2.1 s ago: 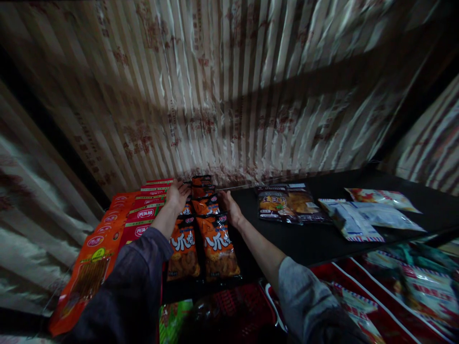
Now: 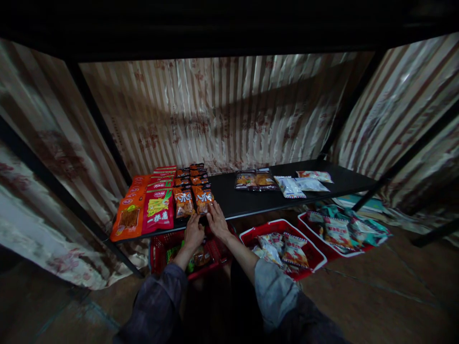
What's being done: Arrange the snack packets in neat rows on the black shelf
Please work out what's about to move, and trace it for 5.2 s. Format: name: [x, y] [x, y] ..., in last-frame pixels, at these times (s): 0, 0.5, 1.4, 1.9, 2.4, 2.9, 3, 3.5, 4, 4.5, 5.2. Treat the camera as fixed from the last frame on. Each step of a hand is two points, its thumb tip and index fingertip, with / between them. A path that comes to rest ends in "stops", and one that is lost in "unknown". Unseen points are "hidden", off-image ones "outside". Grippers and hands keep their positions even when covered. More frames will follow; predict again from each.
left hand: [199, 226]/[200, 215] [203, 227]/[204, 213] [205, 227]/[205, 212] [207, 227]/[207, 217] [200, 234]/[204, 225] [183, 236]/[186, 226] [180, 235]/[183, 222] [180, 221]/[179, 208] [182, 218]/[180, 204] [180, 217]/[180, 203] [126, 213]/[123, 208]
right hand: [208, 213]/[209, 204] [210, 212]/[211, 201] [208, 207]/[213, 196] [207, 216]/[208, 203] [202, 232]/[195, 220] [185, 230]/[185, 216] [183, 221]/[188, 208] [186, 200]/[193, 196] [186, 196]/[191, 192] [186, 198]/[191, 191] [130, 223]/[135, 213]

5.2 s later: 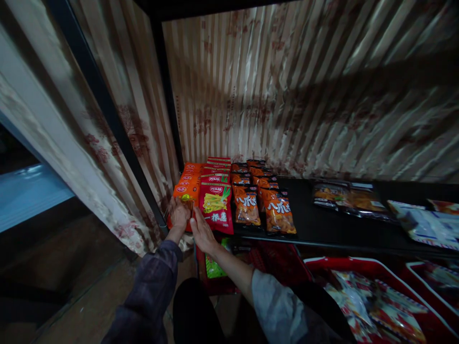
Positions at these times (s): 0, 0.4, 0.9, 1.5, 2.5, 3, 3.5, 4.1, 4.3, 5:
right hand: [191, 221]/[192, 208] [184, 217]/[188, 209] [185, 216]/[190, 209] [183, 217]/[188, 209] stops

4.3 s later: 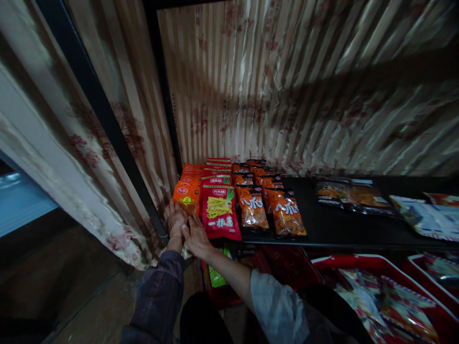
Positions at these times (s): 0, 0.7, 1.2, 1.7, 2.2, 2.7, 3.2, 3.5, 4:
right hand: [183, 225]/[189, 217] [184, 224]/[188, 216] [184, 220]/[191, 208] [185, 210]/[197, 201] [186, 206]/[197, 198] [187, 206]/[196, 199] [187, 202]/[198, 193] stops

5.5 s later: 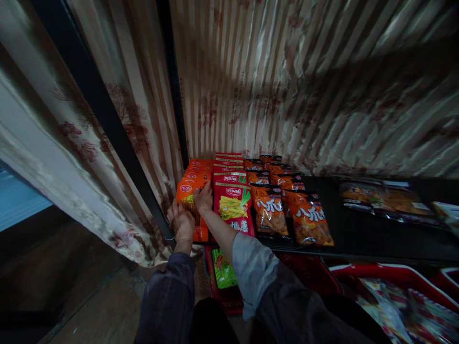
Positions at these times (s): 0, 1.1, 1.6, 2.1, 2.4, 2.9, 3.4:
right hand: [199, 190]/[210, 181] [199, 188]/[209, 180] [200, 179]/[211, 172] unknown

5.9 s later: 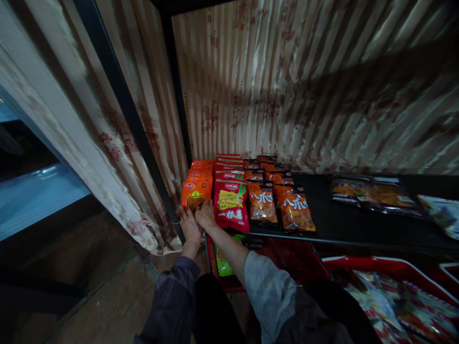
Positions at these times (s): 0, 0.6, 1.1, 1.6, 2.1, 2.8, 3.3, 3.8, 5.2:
left hand: [195, 214]/[188, 206] [192, 207]/[187, 201] [191, 206]/[189, 202] [189, 204]/[187, 197] [191, 202]/[188, 198] [190, 202]/[188, 198] [187, 202]/[188, 198] unknown
right hand: [197, 205]/[200, 199] [195, 207]/[201, 199] [196, 204]/[203, 200] [196, 204]/[204, 199] [198, 202]/[203, 200] [198, 203]/[204, 199] [197, 205]/[203, 200] [197, 211]/[204, 201] [195, 216]/[202, 200]

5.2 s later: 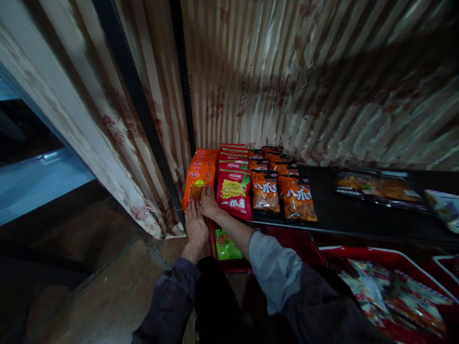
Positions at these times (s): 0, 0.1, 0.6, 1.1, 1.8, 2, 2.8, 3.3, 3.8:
left hand: [200, 217]/[198, 203] [200, 217]/[197, 203] [198, 215]/[197, 200] [200, 213]/[197, 200] [216, 212]/[214, 202] [229, 216]/[226, 204] [227, 191]/[223, 183] stops
right hand: [198, 203]/[205, 188] [198, 203]/[206, 188] [198, 201]/[204, 189] [203, 203]/[206, 189] [250, 214]/[251, 201] [249, 209]/[249, 198] [239, 196]/[247, 187] [240, 190]/[250, 182] [238, 191]/[246, 181]

